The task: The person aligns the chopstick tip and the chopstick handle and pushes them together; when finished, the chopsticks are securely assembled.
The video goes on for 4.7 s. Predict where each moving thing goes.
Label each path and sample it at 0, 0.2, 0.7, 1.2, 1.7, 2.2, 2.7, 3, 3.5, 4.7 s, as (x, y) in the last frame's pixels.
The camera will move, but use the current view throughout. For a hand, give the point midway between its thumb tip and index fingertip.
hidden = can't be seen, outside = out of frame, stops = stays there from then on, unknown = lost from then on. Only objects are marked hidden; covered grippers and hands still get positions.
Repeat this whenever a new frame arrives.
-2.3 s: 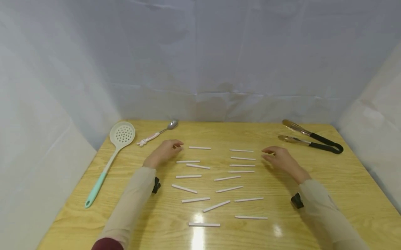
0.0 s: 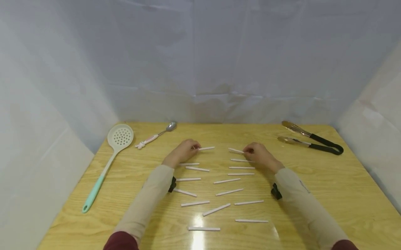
white chopstick tip: (239, 151) (235, 148) (230, 147) (230, 149) (229, 150) (227, 150) (228, 149) (228, 148) (227, 148) (227, 145)
left hand: (195, 148) (197, 148) (201, 148) (200, 148) (199, 148) (201, 149) (204, 148) (205, 147) (203, 146) (203, 143)
right hand: (237, 153) (233, 150) (229, 149) (229, 151) (228, 150) (226, 151) (225, 149) (225, 149) (224, 148) (223, 146)

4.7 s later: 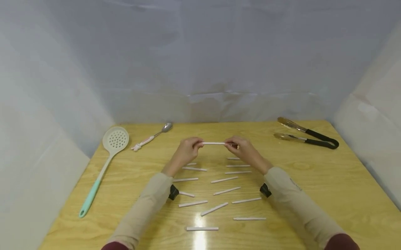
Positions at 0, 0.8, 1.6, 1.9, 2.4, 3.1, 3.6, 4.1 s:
left hand: (199, 143) (194, 143) (190, 139) (189, 141) (189, 143) (188, 143) (187, 143) (184, 142)

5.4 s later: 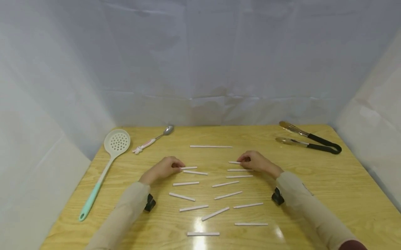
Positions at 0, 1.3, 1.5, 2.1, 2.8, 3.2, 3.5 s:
white chopstick handle: (186, 168) (201, 160) (200, 160) (200, 161) (202, 157) stops
white chopstick tip: (239, 163) (222, 159) (222, 159) (221, 160) (223, 157) stops
left hand: (179, 166) (193, 160) (193, 161) (192, 160) (198, 157) stops
right hand: (233, 162) (216, 158) (216, 159) (217, 158) (216, 156) stops

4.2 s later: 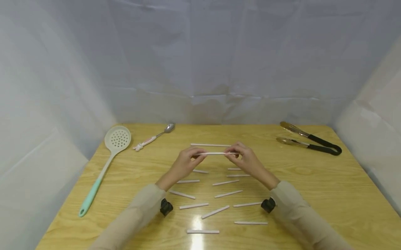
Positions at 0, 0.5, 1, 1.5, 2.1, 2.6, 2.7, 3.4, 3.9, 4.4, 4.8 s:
left hand: (202, 154) (199, 152) (194, 152) (193, 151) (191, 151) (191, 151) (192, 151) (189, 151) (188, 150) (186, 156) (187, 166)
right hand: (219, 153) (226, 153) (227, 152) (226, 149) (224, 150) (224, 150) (224, 150) (224, 150) (224, 150) (229, 157) (232, 167)

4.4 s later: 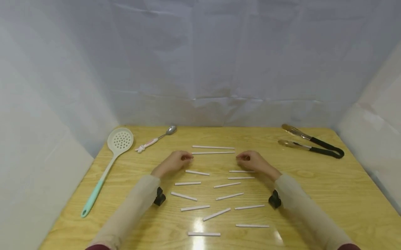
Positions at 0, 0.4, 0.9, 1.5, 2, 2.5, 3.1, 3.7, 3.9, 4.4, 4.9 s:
white chopstick handle: (198, 172) (198, 172) (198, 173) (202, 168) (204, 168) (205, 168) (206, 166) stops
white chopstick tip: (242, 172) (242, 172) (240, 172) (233, 167) (227, 168) (228, 168) (228, 167) stops
left hand: (187, 158) (188, 168) (188, 170) (194, 167) (196, 168) stops
right hand: (231, 159) (234, 169) (235, 171) (228, 166) (223, 167) (223, 167) (223, 166) stops

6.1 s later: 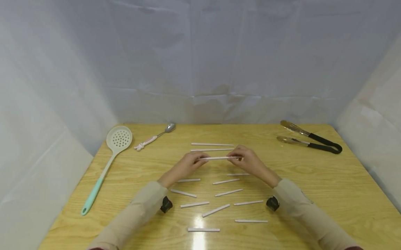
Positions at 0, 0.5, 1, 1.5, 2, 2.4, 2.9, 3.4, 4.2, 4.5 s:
left hand: (204, 158) (203, 158) (202, 158) (198, 156) (194, 156) (194, 159) (194, 159) (193, 158) (185, 174) (183, 178)
right hand: (221, 157) (222, 158) (219, 158) (222, 155) (224, 155) (225, 156) (225, 158) (224, 158) (232, 170) (234, 173)

